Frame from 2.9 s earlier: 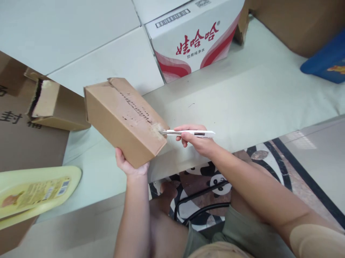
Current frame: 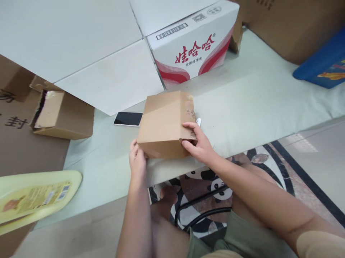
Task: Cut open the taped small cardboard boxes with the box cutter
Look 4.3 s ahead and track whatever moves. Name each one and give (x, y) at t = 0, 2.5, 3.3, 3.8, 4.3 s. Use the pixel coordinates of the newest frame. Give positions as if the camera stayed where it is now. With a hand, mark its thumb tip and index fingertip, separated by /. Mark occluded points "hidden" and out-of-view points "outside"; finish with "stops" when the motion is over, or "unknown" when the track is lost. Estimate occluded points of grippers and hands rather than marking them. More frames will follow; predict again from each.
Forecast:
small brown cardboard box: (167, 125) (156, 152) (147, 139) (330, 20) (240, 39)
right hand: (182, 141)/(181, 126) (190, 129)/(191, 129) (188, 129)/(196, 114) (310, 98)/(314, 101) unknown

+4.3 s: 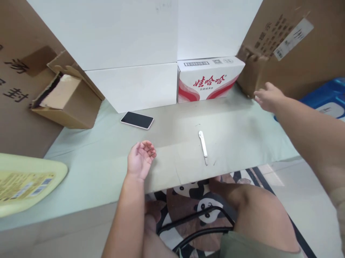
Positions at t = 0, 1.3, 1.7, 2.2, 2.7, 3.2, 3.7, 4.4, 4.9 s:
white box cutter: (203, 146) (203, 146) (203, 146) (203, 146) (203, 146) (203, 143) (205, 137) (209, 144) (208, 146)
small brown cardboard box: (69, 100) (82, 107) (137, 143) (175, 162) (146, 157) (171, 138) (175, 137) (172, 135) (173, 135)
left hand: (140, 143)/(147, 145) (59, 177)/(66, 179) (48, 177)/(49, 174) (142, 148)/(146, 147) (124, 148)/(127, 148) (151, 145)/(153, 148) (156, 152)/(156, 154) (151, 145)/(149, 141) (153, 145)/(156, 152)

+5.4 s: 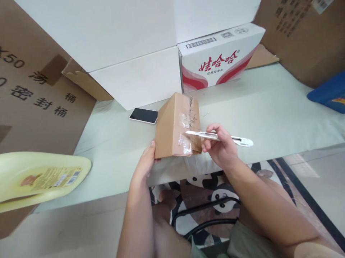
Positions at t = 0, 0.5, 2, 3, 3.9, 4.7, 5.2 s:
white box cutter: (220, 138) (218, 140) (217, 141) (217, 141) (235, 140) (194, 159) (193, 147)
small brown cardboard box: (178, 127) (178, 127) (177, 127) (178, 127) (180, 126) (179, 125) (160, 121)
left hand: (155, 139)/(162, 144) (155, 139)/(162, 145) (153, 141)/(162, 145) (154, 141)/(162, 146) (156, 142)/(163, 146) (157, 141)/(163, 146) (150, 140)/(156, 151)
right hand: (214, 130)/(209, 134) (207, 133)/(205, 133) (203, 136)/(203, 136) (204, 136)/(204, 135) (219, 131)/(219, 131) (193, 153)/(187, 146) (188, 157)/(178, 141)

